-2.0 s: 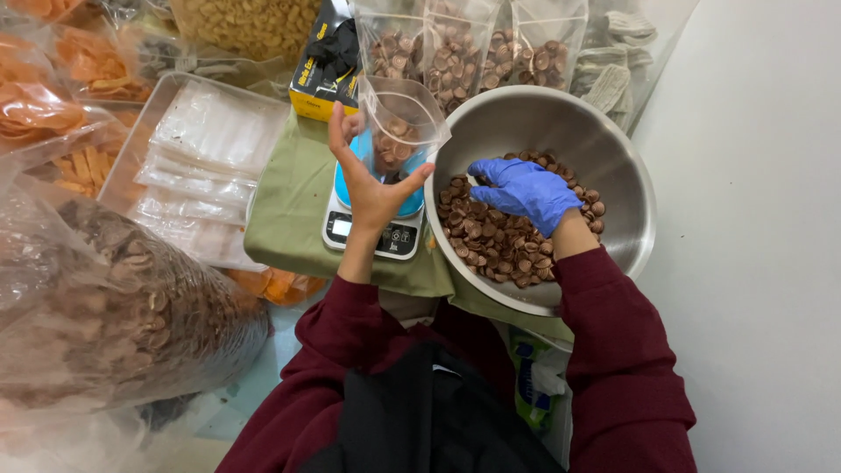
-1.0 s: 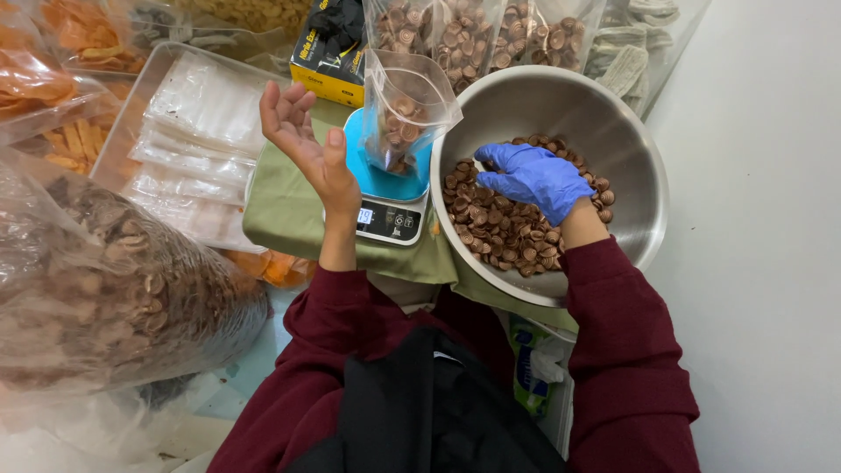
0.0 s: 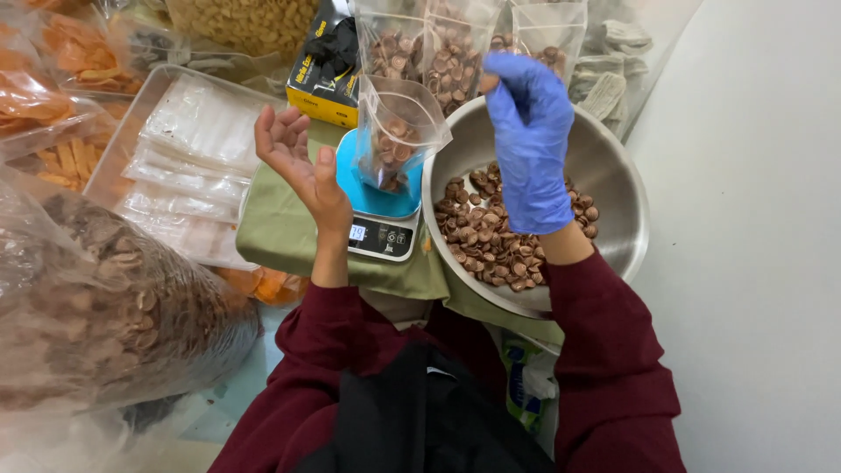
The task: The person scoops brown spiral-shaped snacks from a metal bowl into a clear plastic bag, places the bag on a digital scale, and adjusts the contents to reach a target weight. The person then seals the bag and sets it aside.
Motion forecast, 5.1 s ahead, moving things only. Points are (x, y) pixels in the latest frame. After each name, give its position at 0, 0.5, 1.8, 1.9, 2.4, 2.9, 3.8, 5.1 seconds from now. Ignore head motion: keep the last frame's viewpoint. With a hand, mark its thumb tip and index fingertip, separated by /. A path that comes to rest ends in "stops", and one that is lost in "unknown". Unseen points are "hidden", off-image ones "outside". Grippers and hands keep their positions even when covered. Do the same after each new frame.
clear zip bag of brown snacks: (396, 138) (396, 138) (396, 138) (410, 153) (448, 128) (530, 97) (553, 103) (526, 123)
left hand: (323, 148)/(271, 114) (322, 151)/(269, 116) (386, 162)/(342, 88) (403, 195)/(384, 129) (463, 188)/(441, 116) (554, 159)/(523, 112) (525, 181)/(540, 113) (539, 104)/(536, 89)
right hand: (488, 79)/(489, 63) (469, 116)/(460, 99) (416, 174)/(414, 111) (382, 200)/(394, 120) (436, 142)/(458, 71) (508, 184)/(521, 101) (511, 159)/(522, 117) (498, 112)/(504, 117)

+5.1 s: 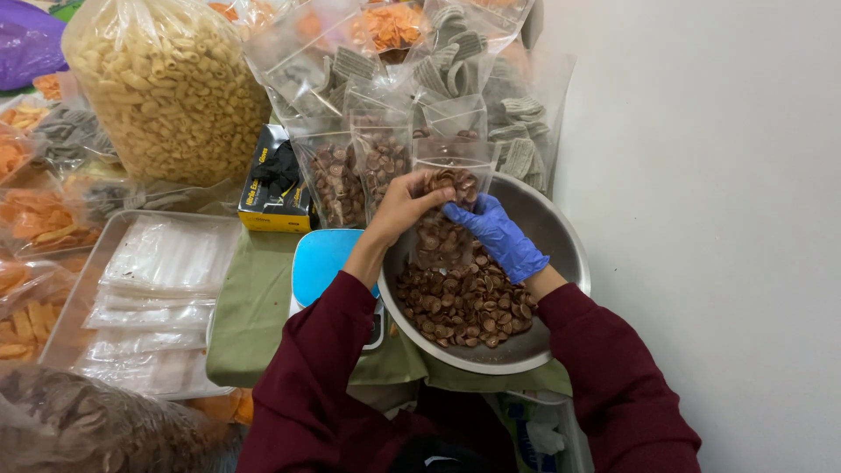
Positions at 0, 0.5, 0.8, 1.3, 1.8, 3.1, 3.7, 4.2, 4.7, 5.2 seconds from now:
clear zip bag of brown snacks: (449, 208) (448, 224) (451, 228) (449, 241) (451, 248) (440, 262) (442, 255) stops
left hand: (457, 190)/(452, 178) (446, 180)/(449, 177) (441, 185)/(446, 183) (456, 196)/(456, 194) (445, 217)/(451, 215) (436, 238)/(440, 239) (437, 235)/(440, 236) (434, 232)/(438, 235) (429, 229)/(435, 232) (435, 230)/(434, 228)
right hand: (423, 206)/(431, 207) (465, 180)/(469, 178) (471, 185)/(476, 174) (461, 200)/(465, 190) (455, 214)/(461, 213) (443, 237)/(453, 238) (447, 232)/(450, 232) (444, 230)/(448, 230) (443, 227)/(446, 227) (445, 221)/(452, 225)

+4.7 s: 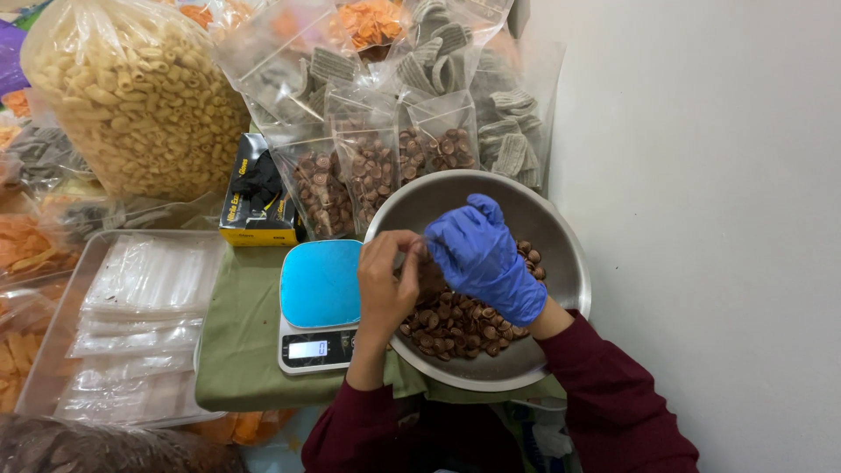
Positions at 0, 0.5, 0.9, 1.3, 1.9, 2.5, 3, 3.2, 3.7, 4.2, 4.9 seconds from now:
clear zip bag of brown snacks: (428, 271) (429, 271) (427, 257) stops
left hand: (415, 244)/(421, 247) (421, 244)/(421, 243) (401, 236)/(407, 237) (395, 233)/(401, 232) (389, 232)/(396, 230) (392, 232)/(398, 230) stops
right hand: (430, 240)/(433, 240) (432, 233)/(439, 237) (449, 220)/(452, 216) (462, 212)/(460, 209) (458, 216)/(458, 214) (456, 216)/(457, 215) (452, 210)/(453, 211) (455, 213)/(454, 209) (458, 216)/(454, 207) (452, 221)/(452, 219) (447, 223)/(452, 221)

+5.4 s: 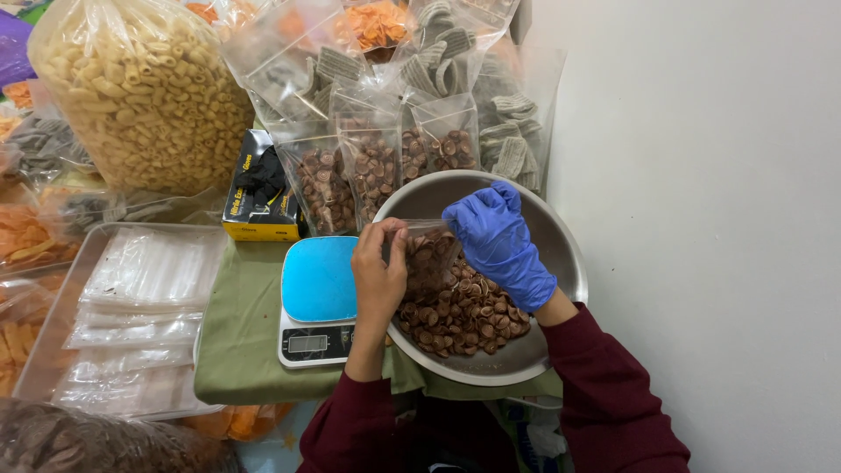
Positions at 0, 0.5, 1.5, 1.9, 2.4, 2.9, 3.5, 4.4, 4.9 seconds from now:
left hand: (402, 229)/(406, 228) (404, 230)/(408, 227) (420, 234)/(420, 234) (425, 238)/(424, 236) (425, 237)/(427, 231) (425, 237)/(427, 232) (429, 241)/(425, 235) (423, 243)/(428, 241) (420, 238)/(426, 236)
right hand: (450, 220)/(452, 221) (448, 220)/(449, 222) (442, 224)/(446, 225) (440, 224)/(443, 227) (439, 224)/(442, 228) (436, 225)/(440, 229) (435, 228)/(436, 232) (434, 233)/(437, 235) (438, 227)/(442, 229)

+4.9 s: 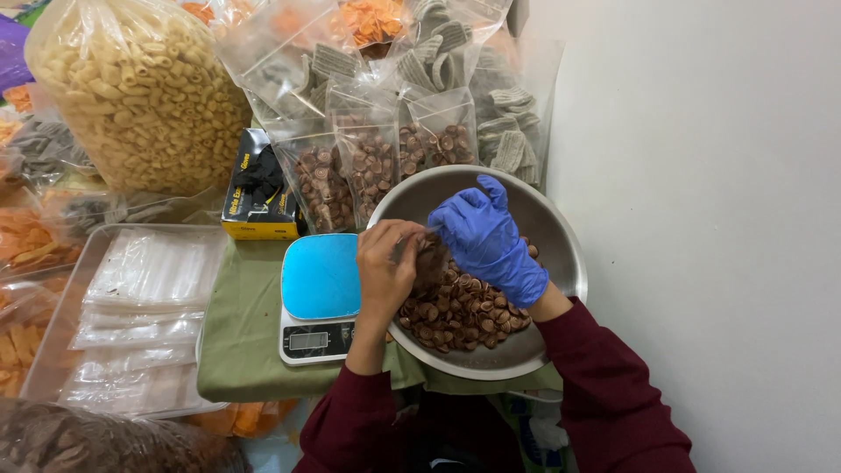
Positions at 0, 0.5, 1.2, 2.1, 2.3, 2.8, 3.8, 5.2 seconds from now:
right hand: (436, 222)/(440, 225) (439, 219)/(444, 222) (444, 211)/(448, 214) (433, 226)/(435, 227) (433, 228)/(437, 229) (438, 219)/(442, 218) (446, 212)/(447, 211) (463, 203)/(464, 201)

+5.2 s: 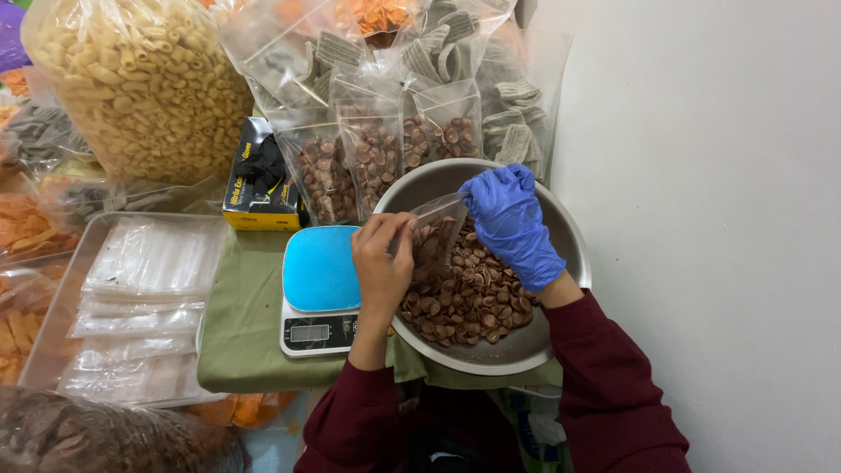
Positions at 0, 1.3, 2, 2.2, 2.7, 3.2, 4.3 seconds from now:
clear zip bag of brown snacks: (432, 239) (435, 248) (436, 251) (433, 241) (450, 205) (430, 189) (421, 171)
left hand: (412, 221)/(416, 219) (418, 222)/(420, 218) (421, 224)/(422, 219) (435, 230)/(427, 214) (450, 246)/(429, 209) (428, 213)/(407, 191) (430, 231)/(383, 174)
right hand: (467, 197)/(469, 194) (448, 211)/(451, 210) (440, 215)/(444, 213) (450, 205)/(449, 207) (485, 186)/(525, 144) (421, 215)/(415, 218) (477, 220)/(435, 209)

